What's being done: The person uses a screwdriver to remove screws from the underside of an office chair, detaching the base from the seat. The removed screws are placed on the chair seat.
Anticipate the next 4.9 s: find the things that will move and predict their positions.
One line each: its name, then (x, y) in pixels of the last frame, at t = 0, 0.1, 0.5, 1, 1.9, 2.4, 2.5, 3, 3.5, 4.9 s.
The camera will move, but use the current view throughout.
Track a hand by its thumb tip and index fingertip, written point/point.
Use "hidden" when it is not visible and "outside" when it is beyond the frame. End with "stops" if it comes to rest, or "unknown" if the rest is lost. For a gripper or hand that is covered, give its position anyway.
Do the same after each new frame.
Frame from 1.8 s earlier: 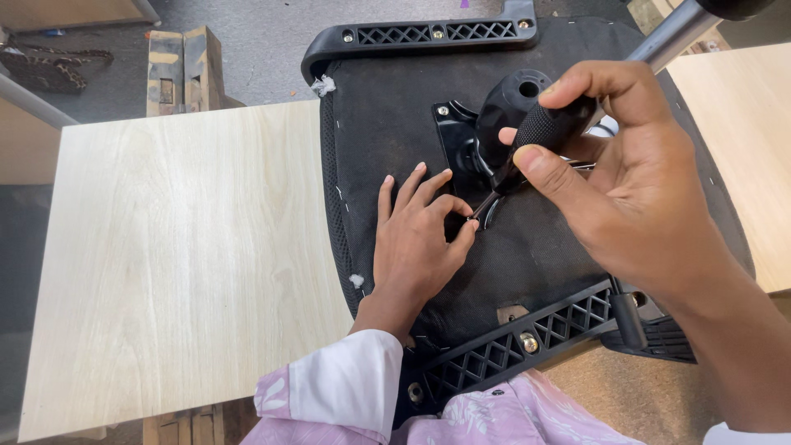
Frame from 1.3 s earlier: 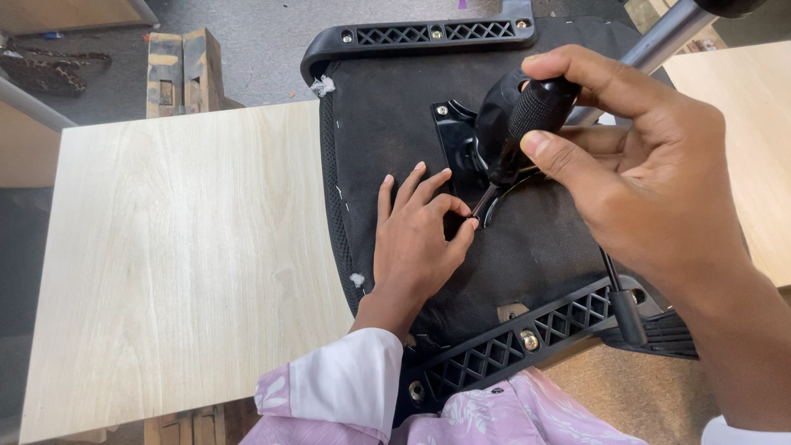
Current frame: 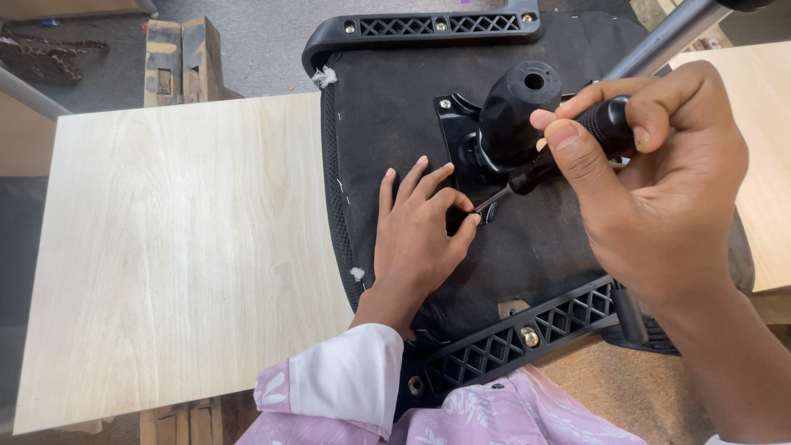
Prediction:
black-handled screwdriver: (550, 162) (550, 159) (554, 156) (537, 149) (543, 152) (530, 149) (533, 149) (532, 149) (542, 154) (522, 156)
right hand: (559, 130)/(621, 126) (565, 129)/(625, 114) (564, 139)/(601, 91) (576, 132)/(584, 80) (552, 148)/(589, 92) (549, 147)/(571, 71) (562, 153)/(583, 82) (557, 142)/(581, 70) (550, 139)/(598, 90) (526, 144)/(571, 96)

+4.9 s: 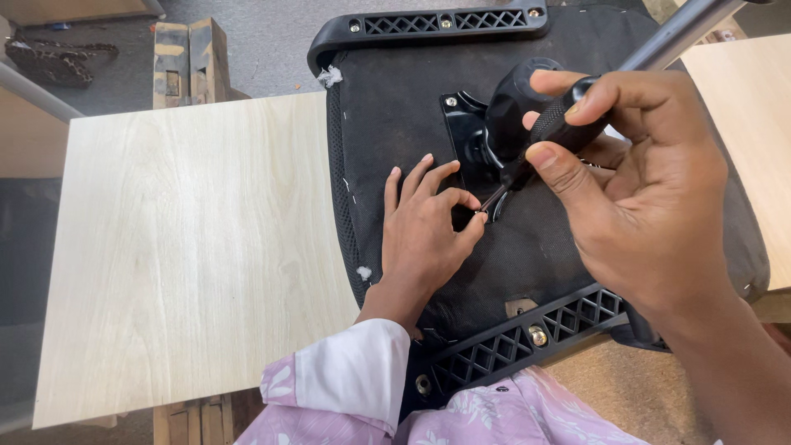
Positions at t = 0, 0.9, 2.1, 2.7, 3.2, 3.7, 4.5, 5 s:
right hand: (534, 143)/(580, 94) (573, 154)/(598, 78) (555, 151)/(581, 85) (552, 142)/(593, 104) (558, 146)/(574, 71) (553, 150)/(578, 72) (557, 154)/(575, 79) (551, 157)/(572, 74)

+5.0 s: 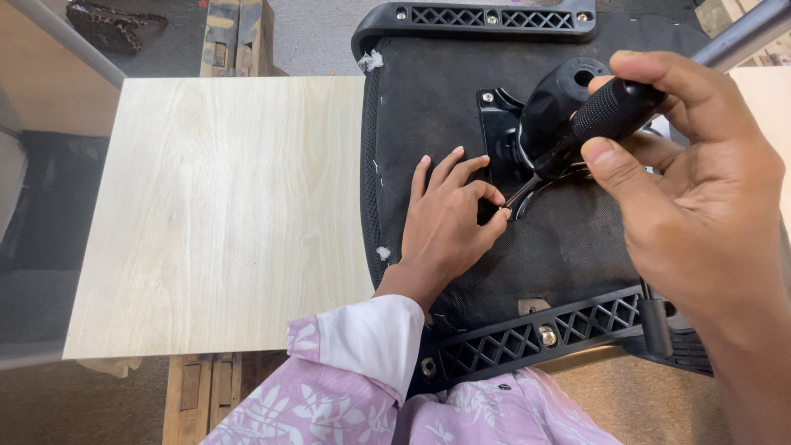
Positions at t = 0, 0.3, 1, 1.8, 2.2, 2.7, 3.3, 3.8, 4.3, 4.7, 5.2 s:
black-handled screwdriver: (567, 148) (567, 160) (578, 160) (580, 156) (582, 150) (580, 152) (580, 155) (585, 159) (584, 149) (579, 149) (575, 149)
right hand: (588, 148)/(621, 63) (575, 168)/(621, 98) (604, 154)/(649, 87) (599, 150)/(648, 84) (605, 144)/(648, 62) (602, 145)/(646, 63) (601, 147)/(648, 67) (601, 143)/(654, 81) (633, 148)/(678, 73) (605, 140)/(657, 65) (588, 136)/(641, 79)

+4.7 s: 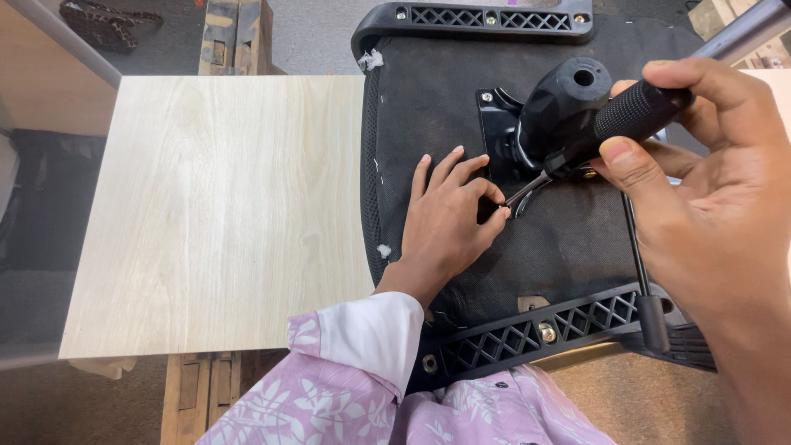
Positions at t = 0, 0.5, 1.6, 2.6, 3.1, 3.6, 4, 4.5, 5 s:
black-handled screwdriver: (581, 148) (578, 149) (568, 149) (568, 140) (566, 138) (579, 149) (582, 140) (587, 141) (575, 151)
left hand: (506, 213)/(496, 206) (505, 214)/(496, 205) (506, 214)/(498, 206) (513, 217)/(503, 173) (513, 217)/(497, 167) stops
right hand: (606, 140)/(658, 66) (591, 136)/(643, 79) (588, 139)/(612, 69) (594, 134)/(627, 58) (591, 141)/(620, 60) (585, 136)/(643, 80) (616, 137)/(649, 69) (618, 137)/(665, 55) (594, 162)/(628, 96)

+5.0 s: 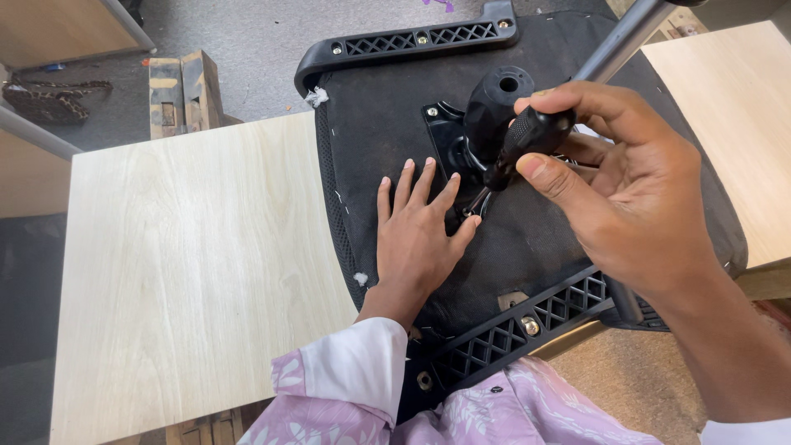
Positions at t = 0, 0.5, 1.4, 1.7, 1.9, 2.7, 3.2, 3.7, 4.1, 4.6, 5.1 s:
black-handled screwdriver: (509, 158) (517, 165) (511, 148) (526, 157) (523, 147) (516, 143) (580, 151) (543, 220) (519, 231) (500, 253) (500, 262)
left hand: (476, 219)/(454, 176) (476, 220)/(458, 179) (475, 220)/(458, 180) (476, 219)/(459, 179) (476, 219)/(458, 179) (473, 220)/(458, 182) (464, 219)/(461, 210) (463, 216)/(460, 210) (463, 218)/(457, 210) (464, 218)/(458, 210) (470, 226)/(456, 191)
right hand: (528, 165)/(542, 104) (528, 166)/(548, 118) (538, 149)/(534, 87) (526, 145)/(572, 103) (535, 146)/(567, 101) (530, 138)/(544, 50) (622, 127)/(678, 68) (558, 179)/(586, 145) (534, 191)/(566, 168) (521, 212)/(542, 177) (508, 225)/(521, 205)

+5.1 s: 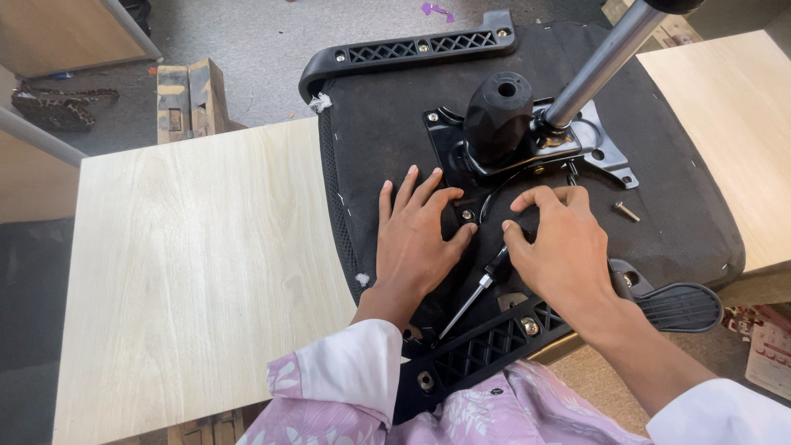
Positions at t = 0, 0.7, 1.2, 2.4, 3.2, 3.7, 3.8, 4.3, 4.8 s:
metal screw: (467, 215) (466, 217) hidden hidden (473, 216) (469, 218) (470, 217) (485, 218) (486, 218)
left hand: (472, 228)/(458, 195) (473, 232)/(453, 190) (466, 241)/(454, 191) (465, 244)/(456, 190) (471, 224)/(462, 214) (472, 225)/(459, 208) (472, 227)/(457, 205) (472, 225)/(464, 202) (479, 232)/(472, 223)
right hand: (509, 227)/(521, 208) (470, 217)/(474, 197) (467, 224)/(474, 195) (468, 221)/(484, 191) (473, 226)/(483, 205) (476, 223)/(480, 217) (479, 225)/(483, 218) (501, 222)/(497, 212) (497, 224)/(494, 210)

